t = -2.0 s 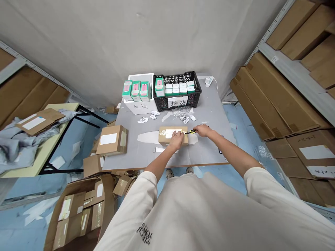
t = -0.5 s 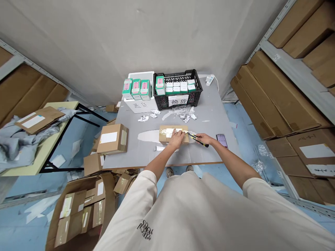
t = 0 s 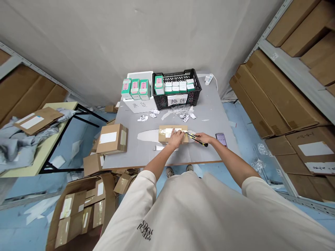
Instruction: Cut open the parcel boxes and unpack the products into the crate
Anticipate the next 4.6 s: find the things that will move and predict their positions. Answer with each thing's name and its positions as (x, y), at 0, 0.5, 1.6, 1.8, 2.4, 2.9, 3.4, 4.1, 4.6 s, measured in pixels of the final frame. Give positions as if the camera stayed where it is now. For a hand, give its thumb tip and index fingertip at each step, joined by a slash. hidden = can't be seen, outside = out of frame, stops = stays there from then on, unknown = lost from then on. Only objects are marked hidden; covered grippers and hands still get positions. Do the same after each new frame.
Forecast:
long taped cardboard parcel box: (173, 134) (173, 133) (173, 132) (172, 132) (172, 132) (172, 132) (173, 134) (180, 136) (180, 131)
yellow and black utility knife: (198, 140) (201, 137) (195, 135) (195, 135) (201, 128) (194, 131) (189, 132) (198, 136) hidden
left hand: (181, 142)/(184, 134) (182, 136)/(183, 127) (179, 131)/(180, 124) (179, 131)/(181, 124) (179, 131)/(180, 125) (176, 138)/(172, 128) (166, 140)/(162, 131) (171, 137)/(165, 130) (171, 143)/(170, 138)
right hand: (194, 140)/(194, 140) (198, 134)/(198, 136) (193, 136)/(191, 132) (195, 136)/(193, 132) (201, 130)/(200, 126) (193, 133)/(193, 130) (188, 135)/(188, 131) (196, 133)/(197, 133) unknown

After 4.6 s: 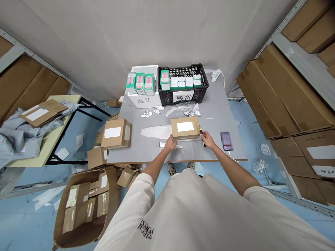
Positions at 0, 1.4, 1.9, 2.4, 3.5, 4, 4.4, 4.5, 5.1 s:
yellow and black utility knife: hidden (186, 125) (180, 125) (179, 124) (206, 122) (212, 121) (213, 123) stops
left hand: (176, 141)/(175, 135) (176, 138)/(177, 128) (174, 140)/(176, 130) (173, 140)/(175, 130) (181, 135)/(179, 128) (186, 133)/(184, 126) (197, 133)/(196, 126) stops

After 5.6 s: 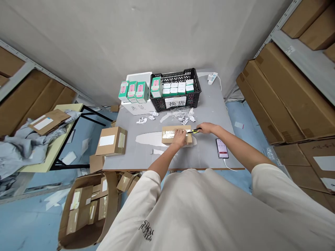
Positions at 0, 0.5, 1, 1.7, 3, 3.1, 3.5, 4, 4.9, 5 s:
yellow and black utility knife: (196, 130) (204, 137) (205, 144) (202, 136) (201, 134) (200, 134) (201, 133) (201, 132) (184, 127) (184, 127)
left hand: (187, 144)/(186, 134) (188, 144)/(186, 134) (188, 143)/(186, 133) (181, 133)/(183, 125) (180, 134)/(184, 127) (180, 134)/(184, 127) (181, 133)/(184, 127) (181, 132)/(183, 127) (169, 143)/(169, 135) (167, 142)/(166, 135)
right hand: (199, 132)/(199, 132) (199, 138)/(201, 139) (202, 142)/(203, 145) (201, 138)/(199, 135) (200, 136)/(199, 132) (200, 136)/(198, 132) (201, 135)/(198, 131) (201, 133)/(199, 130) (183, 129)/(183, 128) (183, 130)/(183, 128)

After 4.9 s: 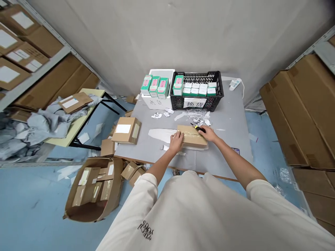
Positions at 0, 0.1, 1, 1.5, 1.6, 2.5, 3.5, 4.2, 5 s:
long taped cardboard parcel box: (191, 137) (191, 137) (185, 135) (185, 136) (185, 135) (183, 138) stops
yellow and black utility knife: (200, 129) (201, 129) (203, 135) (203, 134) (202, 135) (207, 136) (207, 138) (210, 145) (214, 145)
left hand: (183, 142)/(184, 135) (181, 141)/(182, 134) (194, 139)/(188, 129) (185, 150)/(193, 137) (182, 148)/(193, 137) (187, 146)/(189, 138) (186, 146)/(190, 139) (186, 146)/(191, 139) (189, 137)/(190, 129)
right hand: (199, 131)/(199, 130) (200, 132)/(199, 130) (200, 135)/(201, 135) (200, 132)/(202, 133) (200, 133)/(201, 134) (206, 139)/(206, 139) (206, 142)/(208, 143) (205, 145)/(208, 147) (210, 141)/(210, 143)

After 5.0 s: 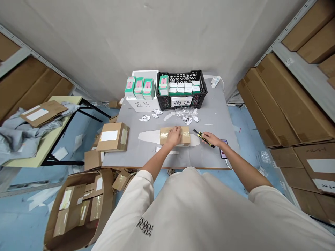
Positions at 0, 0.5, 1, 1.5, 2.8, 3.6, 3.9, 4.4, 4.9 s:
long taped cardboard parcel box: (175, 136) (175, 135) (174, 135) (175, 135) (181, 137) (182, 137) (182, 138) stops
yellow and black utility knife: (205, 139) (198, 137) (195, 134) (197, 132) (194, 130) (209, 140) (211, 142) (197, 145) (197, 145)
left hand: (180, 135)/(181, 127) (179, 134)/(181, 127) (180, 134)/(181, 126) (180, 134)/(181, 127) (174, 136)/(169, 128) (174, 140)/(170, 130) (176, 140)/(173, 130) (175, 149)/(173, 134) (175, 150)/(175, 136)
right hand: (201, 136)/(201, 138) (199, 140)/(196, 136) (197, 139)/(194, 134) (198, 136)/(196, 132) (197, 132)/(197, 130) (205, 142)/(208, 141) (206, 137)/(206, 136) (190, 142)/(188, 133) (192, 130)/(192, 125)

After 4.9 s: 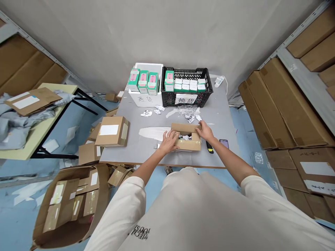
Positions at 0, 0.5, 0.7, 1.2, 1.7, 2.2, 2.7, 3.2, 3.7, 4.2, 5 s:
long taped cardboard parcel box: (186, 138) (186, 138) (186, 138) (186, 140) (185, 140) (186, 140) (185, 139) (182, 137) (175, 135) stops
green and pink product carton: hidden hidden (186, 141) (186, 141) (186, 141) (186, 141) (186, 141) (186, 141) (186, 141) (167, 137) (168, 133)
left hand: (179, 148)/(180, 133) (180, 145)/(181, 141) (180, 144)/(180, 143) (180, 150)/(183, 144) (177, 149)/(175, 132) (176, 148)/(181, 129) (175, 148)/(179, 130) (174, 147)/(176, 129) (168, 145)/(167, 126) (167, 145)/(164, 125) (168, 145)/(164, 125)
right hand: (197, 128)/(197, 124) (194, 132)/(193, 129) (191, 133)/(193, 129) (190, 138)/(193, 128) (191, 137)/(193, 129) (200, 139)/(197, 130) (197, 152)/(196, 134) (198, 150)/(193, 133) (185, 141)/(182, 129) (168, 142)/(164, 137) (174, 138)/(171, 134)

